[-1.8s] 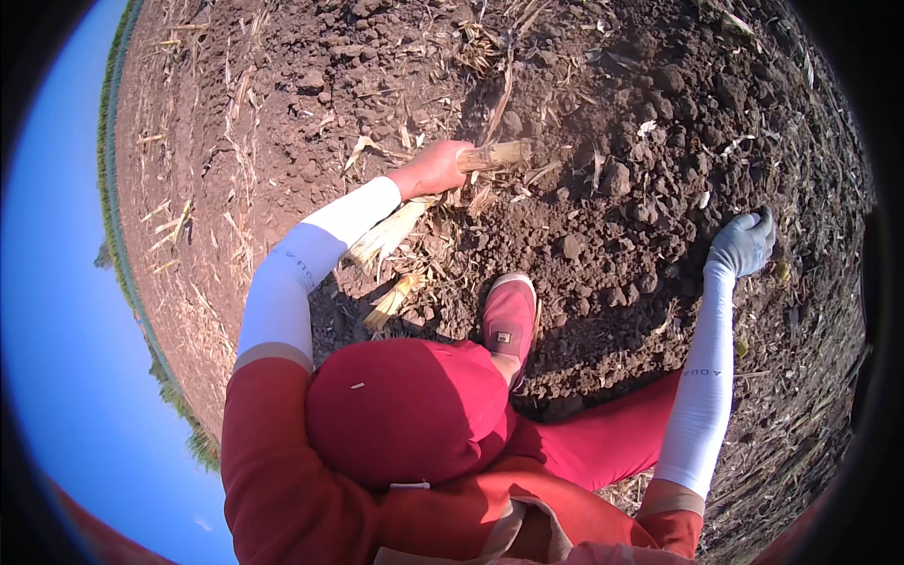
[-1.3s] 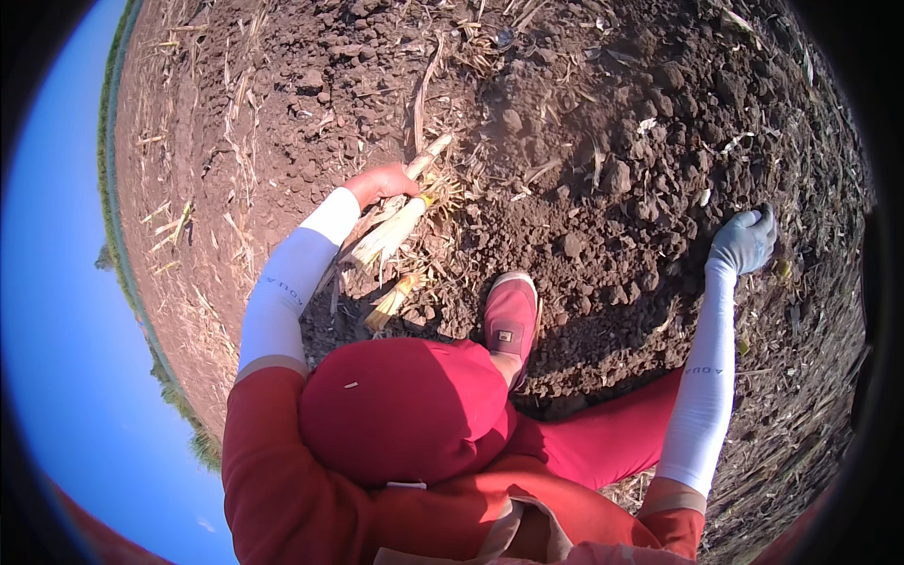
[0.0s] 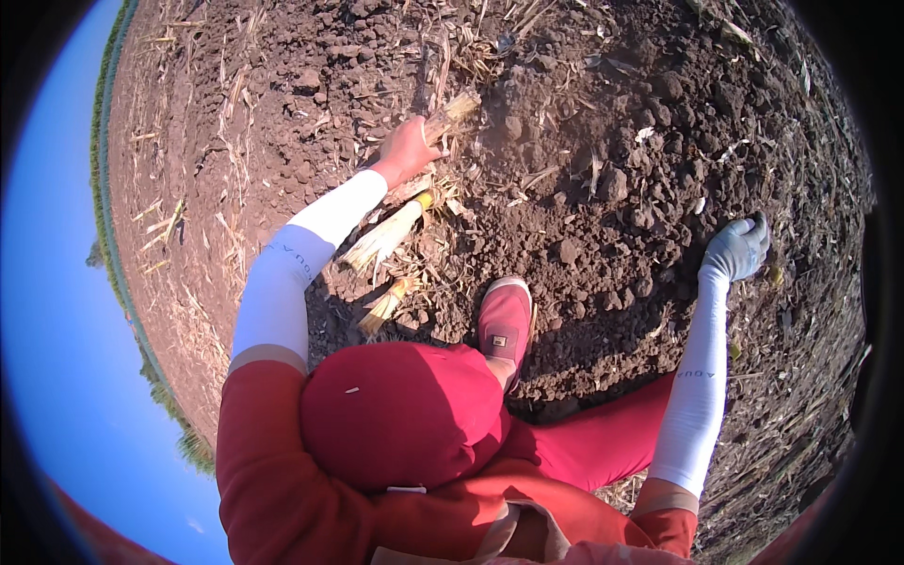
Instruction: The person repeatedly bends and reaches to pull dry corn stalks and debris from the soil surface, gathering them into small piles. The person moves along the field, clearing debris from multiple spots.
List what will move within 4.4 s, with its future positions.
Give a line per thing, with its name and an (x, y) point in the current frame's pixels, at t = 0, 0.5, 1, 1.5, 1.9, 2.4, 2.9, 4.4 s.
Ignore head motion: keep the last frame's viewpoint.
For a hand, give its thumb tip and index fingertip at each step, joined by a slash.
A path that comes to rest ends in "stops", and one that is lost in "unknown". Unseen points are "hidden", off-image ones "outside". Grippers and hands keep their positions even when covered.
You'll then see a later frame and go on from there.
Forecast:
thick corn stalk piece with frayed leaves: (431, 131) (422, 57) (523, 27) outside outside outside outside (448, 63)
left hand: (434, 147)/(419, 127) (434, 73)/(422, 65) (526, 45)/(511, 25) (493, 8)/outside outside outside outside (440, 76)/(440, 44)
right hand: (752, 222)/(764, 215) (752, 224)/(764, 218) (750, 227)/(761, 220) (749, 230)/(760, 225) (749, 238)/(761, 230) (749, 243)/(761, 236) (749, 236)/(761, 232) (749, 229)/(760, 223)

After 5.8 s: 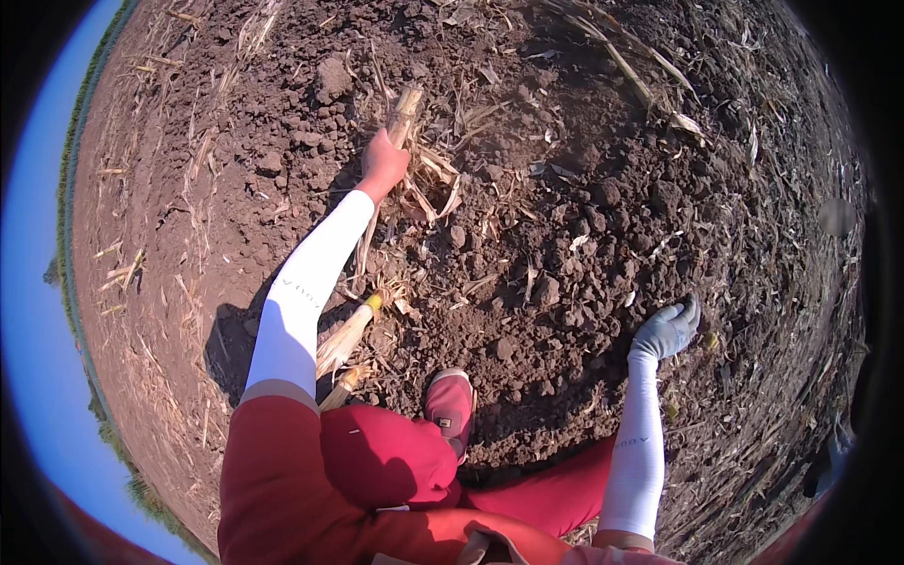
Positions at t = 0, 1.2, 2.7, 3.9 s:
thick corn stalk piece with frayed leaves: (395, 133) (379, 146) (277, 392) hidden
left hand: (403, 151)/(392, 138) (374, 165)/(371, 152) (275, 401)/(263, 390) (532, 124)/(526, 102)
right hand: (682, 307)/(694, 298) (677, 301)/(690, 293) (690, 290)/(702, 284) (671, 317)/(688, 305)

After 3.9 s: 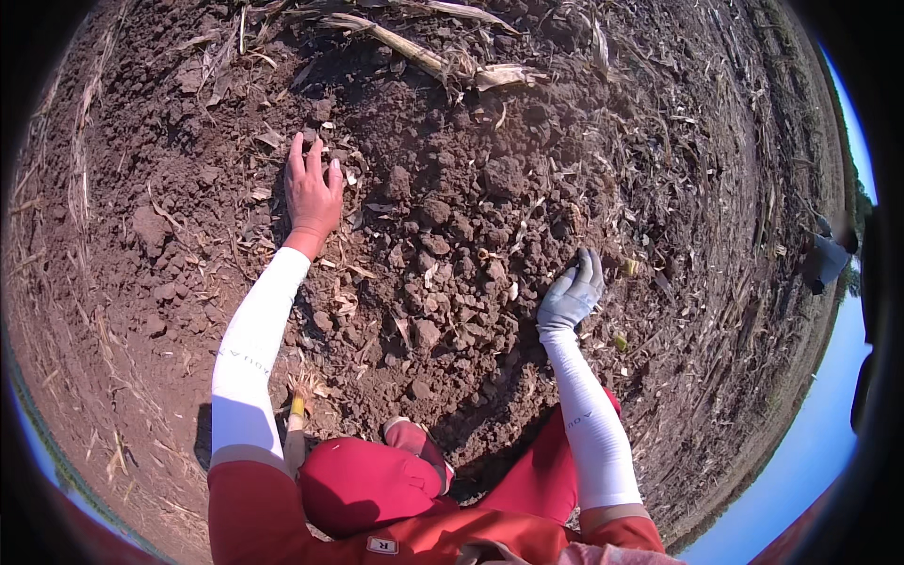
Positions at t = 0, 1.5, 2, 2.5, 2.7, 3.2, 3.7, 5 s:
pale corn stalk with a broad dry leaf: (421, 58) (421, 58) (421, 58) (421, 58) (421, 58) (421, 58) (421, 58) (486, 1)
curled dry corn husk: hidden (592, 48) (592, 48) (592, 48) (592, 48) (572, 18) (607, 14) hidden
left hand: (333, 162)/(318, 141) (309, 172)/(305, 154) (296, 182)/(294, 161) (289, 182)/(281, 168) (295, 177)/(285, 164) (302, 174)/(292, 160) (306, 172)/(296, 158) (313, 167)/(303, 155)
right hand: (572, 270)/(585, 248) (645, 182)/(663, 176) (685, 183)/(694, 168) (686, 142)/(686, 119) (678, 126)/(680, 124) (579, 48)/(592, 24) (601, 35)/(604, 32) (523, 71)/(524, 43)

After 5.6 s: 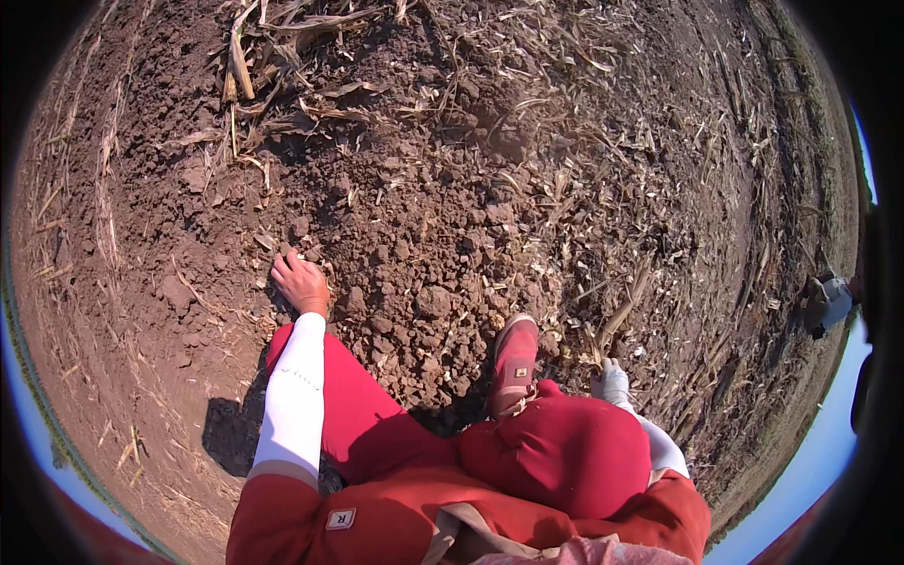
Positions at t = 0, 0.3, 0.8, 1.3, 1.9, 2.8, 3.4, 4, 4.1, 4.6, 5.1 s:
right hand: (593, 378)/(602, 367) (590, 441)/(596, 439) (569, 195)/(579, 168) (557, 167)/(565, 145) (604, 255)/(604, 243) (577, 221)/(582, 212) (567, 212)/(571, 190) (605, 338)/(611, 314) (605, 348)/(610, 327) (614, 258)/(644, 225) (606, 281)/(614, 268)

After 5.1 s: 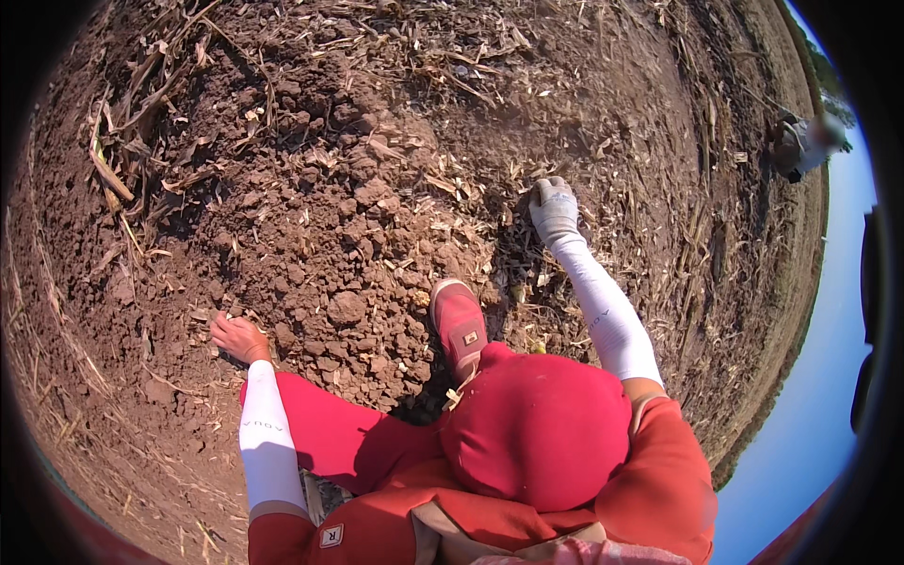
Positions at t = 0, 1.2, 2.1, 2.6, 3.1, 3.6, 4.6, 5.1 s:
left hand: (229, 320)/(220, 312) (226, 317)/(218, 311) (229, 316)/(218, 310) (229, 236)/(208, 247) (232, 236)/(213, 247) (235, 235)/(213, 246) (230, 225)/(216, 236) (231, 225)/(216, 237)
right hand: (534, 201)/(537, 184) (595, 197)/(593, 172) (554, 137)/(572, 119) (541, 121)/(554, 95) (498, 51)/(503, 46) (438, 54)/(452, 29) (410, 188)/(399, 164) (438, 175)/(453, 151)

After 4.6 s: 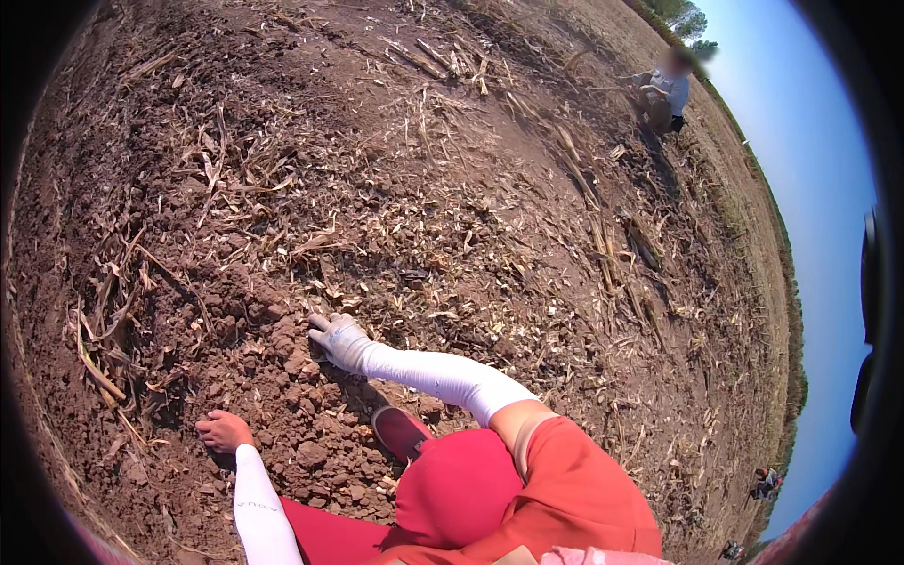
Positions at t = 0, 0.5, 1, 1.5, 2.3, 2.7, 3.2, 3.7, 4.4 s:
right hand: (329, 349)/(313, 333) (346, 331)/(352, 307) (344, 324)/(353, 302) (346, 325)/(356, 306) (347, 325)/(358, 306) (347, 325)/(359, 308) (348, 325)/(359, 309) (347, 324)/(358, 308) (355, 322)/(365, 302)

